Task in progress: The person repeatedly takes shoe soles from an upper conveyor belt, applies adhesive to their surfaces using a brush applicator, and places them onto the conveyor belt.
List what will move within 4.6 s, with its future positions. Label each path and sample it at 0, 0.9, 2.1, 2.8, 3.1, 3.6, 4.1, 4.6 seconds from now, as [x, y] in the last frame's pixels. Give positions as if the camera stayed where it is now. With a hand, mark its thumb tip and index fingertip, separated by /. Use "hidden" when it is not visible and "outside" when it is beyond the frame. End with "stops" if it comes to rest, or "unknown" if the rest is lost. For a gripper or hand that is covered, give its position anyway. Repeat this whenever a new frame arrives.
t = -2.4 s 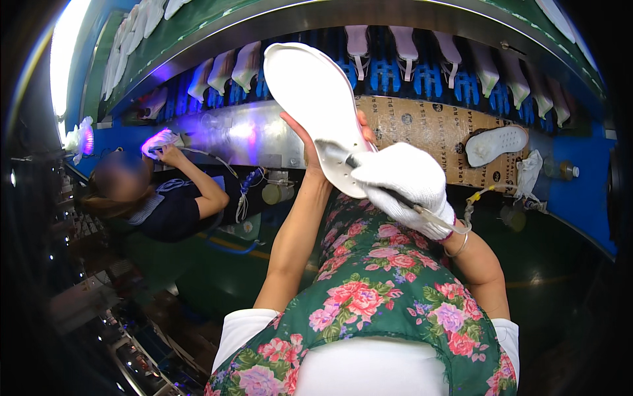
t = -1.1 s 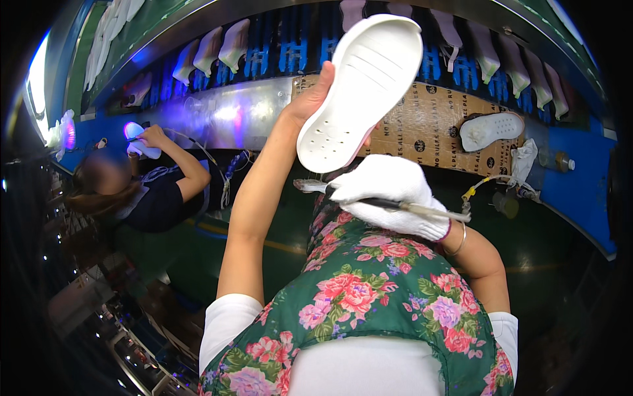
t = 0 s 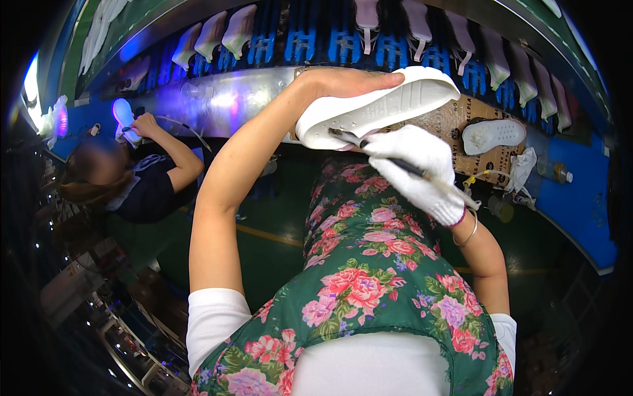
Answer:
white shoe sole with pink trim: [378, 107] [377, 103] [381, 102] [376, 72] [373, 65] [343, 52] [363, 52] [386, 56]
adhesive brush with tube: [391, 158] [435, 120] [401, 130] [396, 126] [396, 133] [397, 144] [393, 162] [402, 164]
left hand: [410, 80]/[390, 87] [370, 91]/[390, 93] [348, 119]/[396, 101] [333, 92]/[397, 77] [316, 86]/[388, 65] [298, 69]/[379, 54] [300, 60]/[379, 48] [297, 56]/[398, 67]
right hand: [377, 161]/[373, 150] [421, 121]/[420, 103] [394, 133]/[389, 105] [391, 125]/[390, 101] [390, 133]/[388, 112] [381, 147]/[382, 128] [381, 160]/[378, 147] [383, 170]/[382, 155]

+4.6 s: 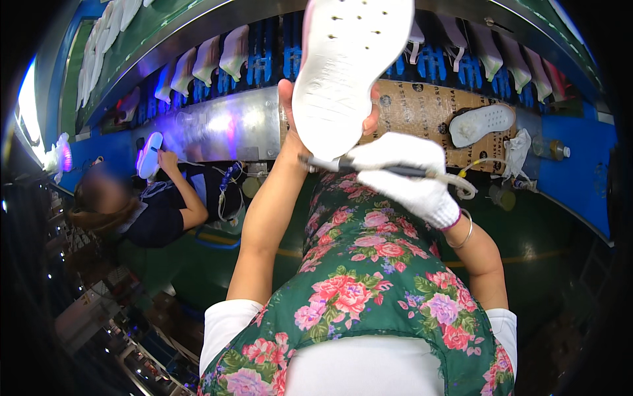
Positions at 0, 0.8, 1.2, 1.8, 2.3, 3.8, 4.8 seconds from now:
white shoe sole with pink trim: [343, 69] [399, 93] [384, 71] [367, 97] outside outside outside
adhesive brush with tube: [381, 168] [372, 194] [380, 167] [424, 129] [462, 150] [382, 127] [373, 124]
white shoe sole with pink trim: outside outside outside outside outside [344, 169] [329, 153]
left hand: [271, 81]/[367, 75] [314, 69]/[388, 78] [307, 56]/[382, 61] [314, 89]/[379, 91] outside [309, 137]/[351, 135] [289, 136]/[361, 118]
right hand: [363, 177]/[359, 163] [362, 199]/[351, 186] [366, 176]/[361, 162] [410, 123]/[410, 107] [458, 151]/[462, 138] [370, 137]/[366, 115] [357, 136]/[349, 119]

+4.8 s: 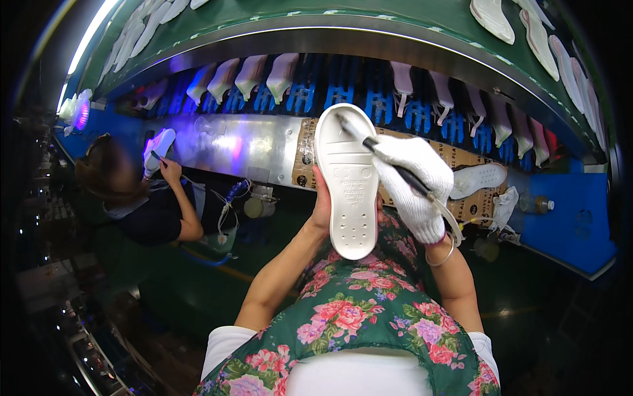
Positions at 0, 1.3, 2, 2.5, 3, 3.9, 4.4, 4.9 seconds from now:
adhesive brush with tube: [391, 162] [352, 223] [360, 230] [362, 226] [362, 218] [366, 207] [412, 162] [395, 189]
white shoe sole with pink trim: [349, 181] [308, 142] [321, 134] [359, 148] [369, 166] [358, 146] [365, 158] [353, 168]
left hand: [310, 162]/[375, 159] [271, 141]/[336, 138] [278, 118]/[350, 122] [322, 115]/[373, 140] [379, 142]/[378, 158] [358, 114]/[375, 141] [356, 145]/[382, 148] [302, 152]/[346, 142]
right hand: [374, 170]/[373, 155] [344, 221]/[335, 213] [347, 234]/[340, 222] [346, 230]/[340, 221] [350, 222]/[343, 213] [358, 212]/[354, 199] [401, 163]/[401, 148] [382, 189]/[381, 177]

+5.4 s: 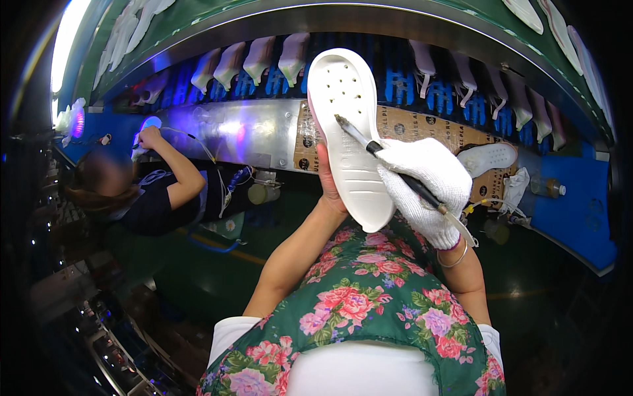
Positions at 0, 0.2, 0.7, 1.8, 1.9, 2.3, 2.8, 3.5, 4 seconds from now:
adhesive brush with tube: [396, 168] [391, 149] [391, 141] [378, 169] [376, 174] [387, 180] [369, 192] [369, 194] [358, 207]
white shoe sole with pink trim: [349, 139] [353, 137] [359, 133] [348, 102] [341, 100] [343, 105] [350, 100] [376, 112] [397, 127]
left hand: [311, 142]/[365, 118] [318, 143]/[371, 118] [332, 144]/[380, 122] [312, 119]/[370, 101] [315, 118]/[372, 104] [304, 115]/[369, 99] [293, 111]/[365, 96] [302, 95]/[385, 115] [311, 93]/[393, 118]
right hand: [386, 171]/[385, 152] [382, 154]/[380, 136] [382, 147]/[383, 127] [369, 164]/[365, 151] [368, 168]/[366, 155] [374, 180]/[372, 166] [361, 193]/[355, 183] [362, 201]/[353, 190] [355, 220]/[343, 212]

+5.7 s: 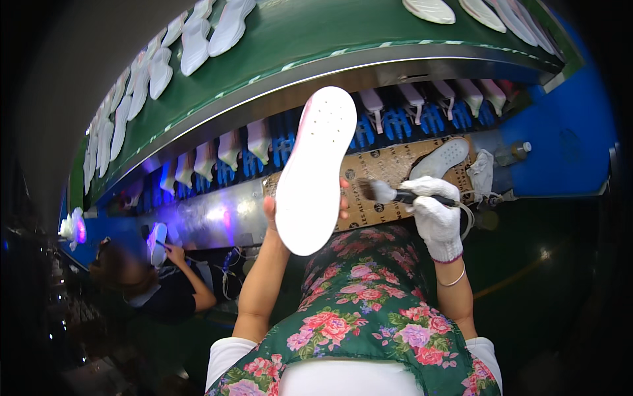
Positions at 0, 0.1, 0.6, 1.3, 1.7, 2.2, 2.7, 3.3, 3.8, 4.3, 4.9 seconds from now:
adhesive brush with tube: [415, 198] [428, 201] [416, 211] [398, 205] [383, 200] [387, 196] [377, 191] [371, 200] [364, 204] [361, 196] [340, 174]
white shoe sole with pink trim: [315, 170] [321, 146] [382, 8] stops
white shoe sole with pale pink trim: hidden hidden hidden hidden hidden [171, 79] [171, 79] [183, 42] [138, 86] [124, 111] [156, 224]
left hand: [260, 205]/[330, 161] [255, 172]/[343, 120] [375, 37]/[380, 38] [255, 41]/[244, 27] [226, 54]/[213, 44] [159, 83]/[151, 81] [160, 99]/[156, 100] [239, 46]/[235, 32] [182, 79]/[177, 63] [161, 108]/[164, 99] [137, 222]/[129, 214]
right hand: [419, 203]/[417, 188] [427, 204]/[427, 192] [414, 208]/[415, 199] [396, 202]/[396, 193] [380, 196]/[380, 188] [384, 194]/[384, 185] [374, 187]/[373, 179] [369, 197]/[369, 188] [362, 200]/[362, 191] [359, 193]/[357, 184] [345, 165]/[335, 161]

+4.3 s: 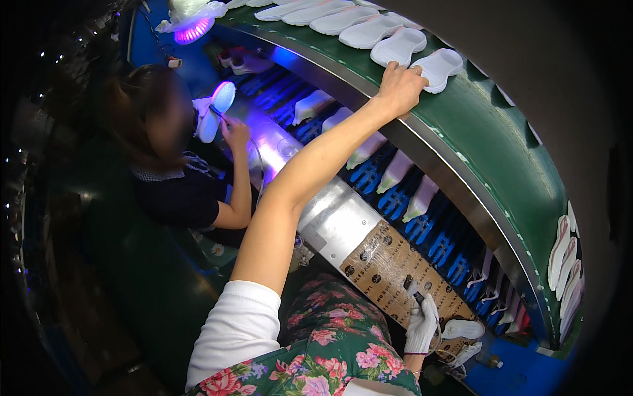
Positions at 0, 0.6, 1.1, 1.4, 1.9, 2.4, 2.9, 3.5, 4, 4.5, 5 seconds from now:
adhesive brush with tube: [422, 302] [455, 296] [448, 297] [454, 304] [472, 305] [453, 307] [424, 325] [408, 325] [415, 318] [404, 323] [408, 327]
white shoe sole with pale pink trim: [437, 69] [374, 199] [397, 309] [415, 302] [435, 302] [427, 299] [423, 285] [419, 261] [425, 257] [439, 274] [432, 292]
left hand: [415, 88]/[423, 87] [319, 139]/[319, 121] [388, 267]/[416, 291] [393, 262]/[430, 298] [413, 269]/[447, 288] [408, 263]/[439, 280] [399, 248]/[437, 262] [384, 225]/[428, 262] [392, 214]/[431, 252] [428, 233]/[439, 264] [452, 272]/[434, 276]
right hand: [426, 301]/[427, 293] [464, 296]/[460, 287] [445, 302]/[450, 289] [449, 306]/[456, 293] [463, 303]/[474, 295] [447, 309]/[456, 302] [421, 323]/[429, 315] [400, 327]/[405, 323] [404, 321]/[412, 313] [393, 328]/[396, 321] [399, 330]/[403, 326]

